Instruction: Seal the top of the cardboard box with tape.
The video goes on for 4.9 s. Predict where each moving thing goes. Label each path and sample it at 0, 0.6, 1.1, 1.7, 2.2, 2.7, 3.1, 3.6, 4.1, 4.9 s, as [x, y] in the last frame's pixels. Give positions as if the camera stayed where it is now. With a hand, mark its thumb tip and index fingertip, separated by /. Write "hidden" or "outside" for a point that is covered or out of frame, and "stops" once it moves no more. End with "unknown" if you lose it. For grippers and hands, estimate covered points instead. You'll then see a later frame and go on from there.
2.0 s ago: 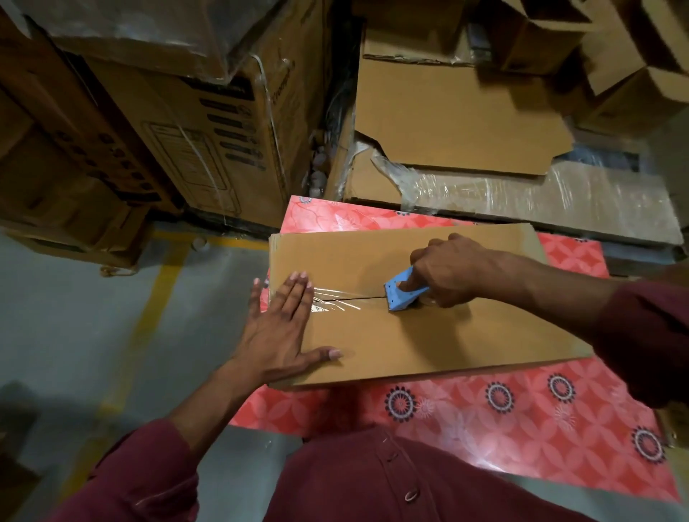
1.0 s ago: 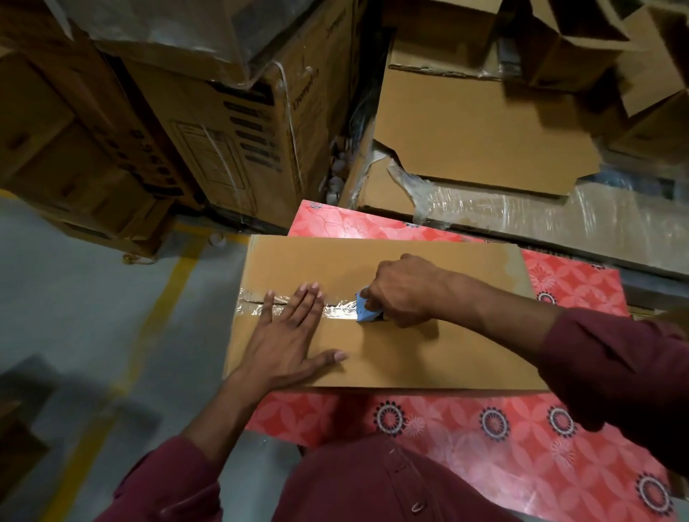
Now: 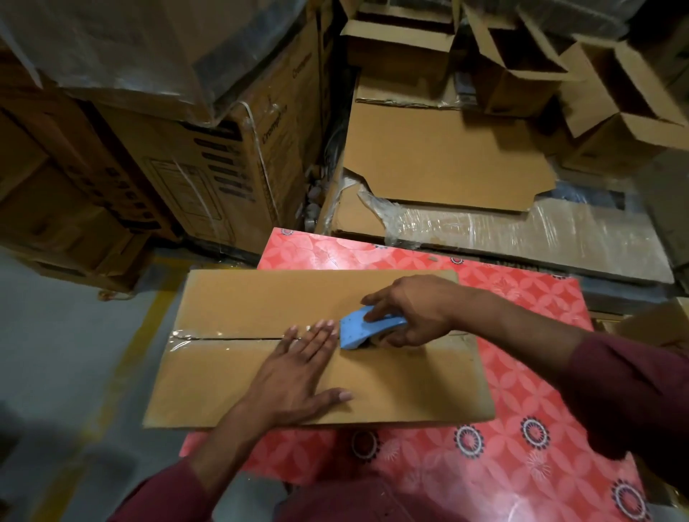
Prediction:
long brown cardboard box: [321, 342] [292, 352] [293, 353] [273, 352] [280, 351] [291, 349] [295, 349] [307, 350] [316, 350] [348, 350]
blue tape dispenser with tape roll: [371, 328] [328, 347] [388, 346] [367, 346] [419, 343] [439, 346] [484, 346] [458, 355] [486, 366] [498, 375]
left hand: [346, 391]/[333, 331] [315, 390]/[299, 328] [373, 414]/[345, 335] [347, 408]/[321, 337] [381, 401]/[352, 337] [453, 407]/[414, 334] [443, 405]/[413, 337] [446, 404]/[414, 335] [445, 404]/[415, 336] [453, 398]/[417, 335]
right hand: [386, 343]/[364, 319] [345, 351]/[342, 340] [408, 356]/[398, 345] [386, 362]/[381, 345] [437, 353]/[427, 337] [466, 356]/[448, 342] [510, 371]/[481, 352] [491, 362]/[479, 348] [487, 387]/[475, 367] [460, 348]/[454, 327]

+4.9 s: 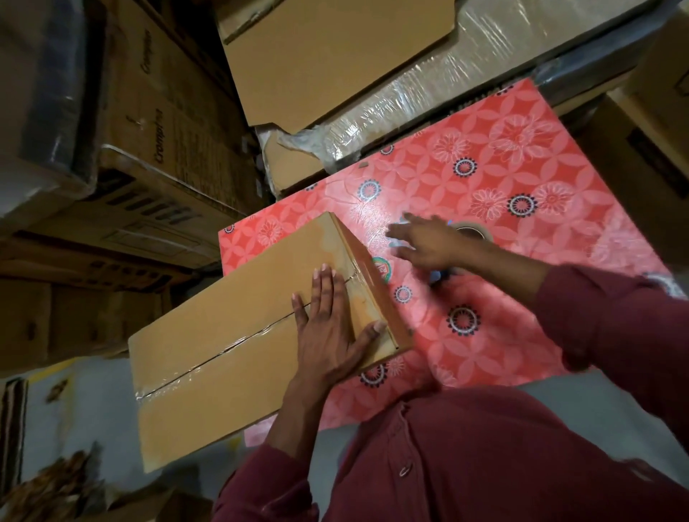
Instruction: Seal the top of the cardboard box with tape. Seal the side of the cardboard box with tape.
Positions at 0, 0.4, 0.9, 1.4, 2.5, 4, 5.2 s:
long brown cardboard box: [258, 334] [259, 335] [261, 332] [278, 326] [238, 350] [282, 317] [286, 244]
left hand: [378, 317]/[335, 272] [389, 325]/[341, 271] [414, 325]/[352, 268] [335, 346]/[312, 293] [104, 451]/[148, 403] [333, 370]/[318, 318] [315, 278]/[306, 262]
right hand: [396, 252]/[388, 232] [369, 292]/[367, 266] [359, 275]/[363, 256] [359, 250]/[363, 242] [148, 401]/[148, 373] [318, 223]/[310, 211] [453, 239]/[422, 235]

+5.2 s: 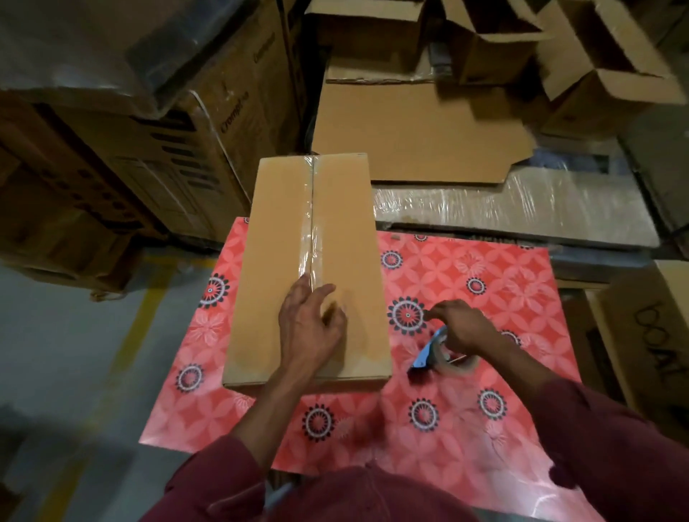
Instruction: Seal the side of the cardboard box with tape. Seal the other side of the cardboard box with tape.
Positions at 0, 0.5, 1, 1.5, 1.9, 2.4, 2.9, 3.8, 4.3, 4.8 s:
blue tape dispenser with tape roll: [447, 353] [454, 358] [388, 339] [236, 381] [219, 391] [284, 387] [285, 380] [292, 374] [316, 379] [363, 368]
left hand: [340, 309]/[333, 291] [375, 337]/[377, 322] [317, 323]/[366, 345] [192, 369]/[215, 378] [193, 378]/[207, 383] [213, 378]/[217, 390] [204, 378]/[211, 383] [238, 402]/[242, 369] [232, 417]/[247, 380] [248, 412]/[251, 380]
right hand: [455, 339]/[428, 321] [457, 352]/[434, 338] [421, 326]/[388, 295] [251, 389]/[242, 341] [238, 432]/[223, 358] [290, 416]/[273, 353] [280, 410]/[272, 348] [292, 406]/[265, 328] [322, 395]/[281, 371] [369, 377]/[333, 360]

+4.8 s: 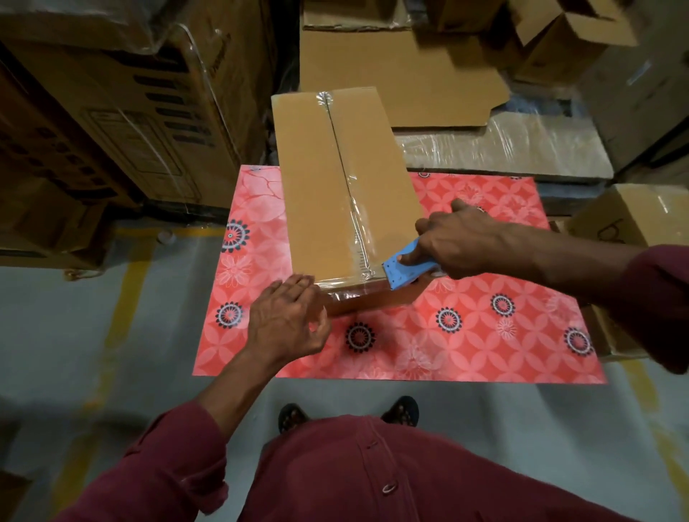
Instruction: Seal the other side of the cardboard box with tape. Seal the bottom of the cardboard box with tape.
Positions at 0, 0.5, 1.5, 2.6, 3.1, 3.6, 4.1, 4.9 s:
long brown cardboard box: [349, 196] [345, 193] [350, 197] [365, 214] [354, 208] [334, 206] stops
blue tape dispenser with tape roll: [415, 266] [414, 262] [473, 274] [473, 296] [485, 292] stops
left hand: [321, 311]/[317, 287] [379, 317]/[369, 263] [388, 312]/[375, 265] [451, 295]/[432, 271] [462, 248]/[449, 255] [455, 245]/[434, 253] [459, 246]/[437, 252] [460, 238]/[453, 241]
right hand: [430, 264]/[394, 256] [437, 268]/[403, 258] [505, 284]/[465, 270] [476, 282]/[458, 286] [466, 286]/[457, 259] [399, 286]/[443, 275] [443, 290]/[451, 282] [413, 270]/[442, 253]

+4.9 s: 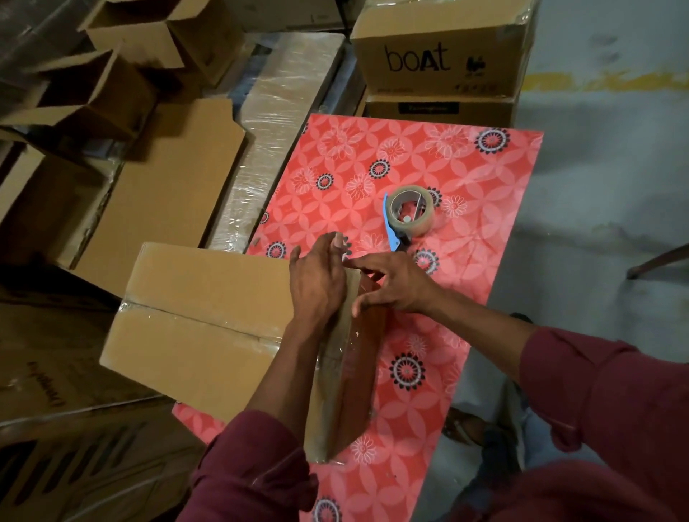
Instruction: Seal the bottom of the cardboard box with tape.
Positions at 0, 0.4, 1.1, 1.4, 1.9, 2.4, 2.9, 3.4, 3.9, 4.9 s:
long brown cardboard box: [250, 339] [235, 337] [233, 338] [232, 340] [232, 337] [236, 340] [234, 343] [225, 360] [241, 360] [222, 440]
left hand: [334, 237]/[337, 239] [287, 337]/[282, 322] [326, 458]/[287, 416] [334, 456]/[289, 414] [338, 438]/[297, 407] [352, 473]/[295, 413] [317, 453]/[294, 408] [241, 429]/[231, 414] [228, 419]/[226, 421] [293, 433]/[268, 394]
right hand: [350, 307]/[345, 259] [342, 355]/[329, 274] [344, 406]/[306, 358] [335, 436]/[307, 362] [348, 440]/[307, 363] [337, 443]/[304, 368] [340, 449]/[307, 372] [318, 329]/[302, 299] [316, 326]/[318, 307] [303, 366]/[254, 355]

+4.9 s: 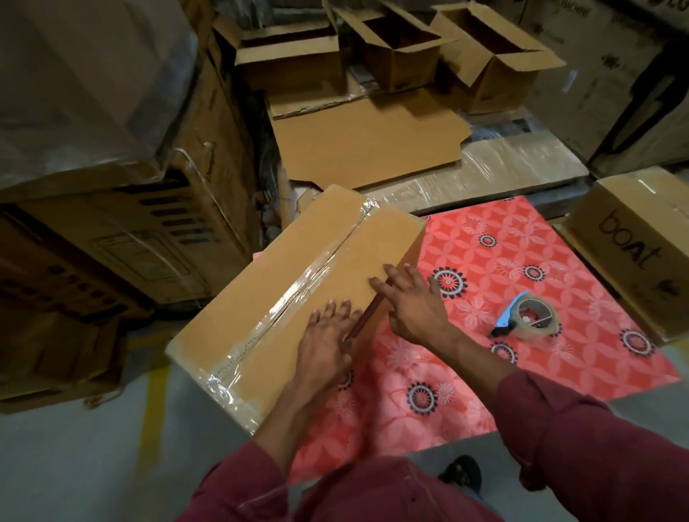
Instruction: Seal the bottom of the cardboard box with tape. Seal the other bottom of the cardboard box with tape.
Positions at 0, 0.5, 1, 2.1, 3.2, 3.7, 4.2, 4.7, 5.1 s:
long brown cardboard box: [301, 299] [308, 263] [324, 278] [380, 258] stops
blue tape dispenser with tape roll: [526, 317] [526, 317] [526, 317] [526, 317] [522, 273] [457, 282] [397, 340] [428, 333] [431, 329]
left hand: [349, 342]/[359, 307] [260, 295]/[273, 280] [327, 307]/[285, 309] [358, 283]/[322, 279] [480, 263]/[481, 263] [402, 291]/[435, 303] [341, 358]/[356, 360] [323, 370]/[331, 380] [332, 361]/[332, 375]
right hand: [393, 317]/[375, 280] [346, 317]/[341, 299] [357, 350]/[370, 348] [450, 277]/[442, 272] [536, 263]/[519, 254] [478, 293]/[445, 258] [407, 359]/[371, 313] [444, 348]/[403, 312] [443, 345]/[407, 309]

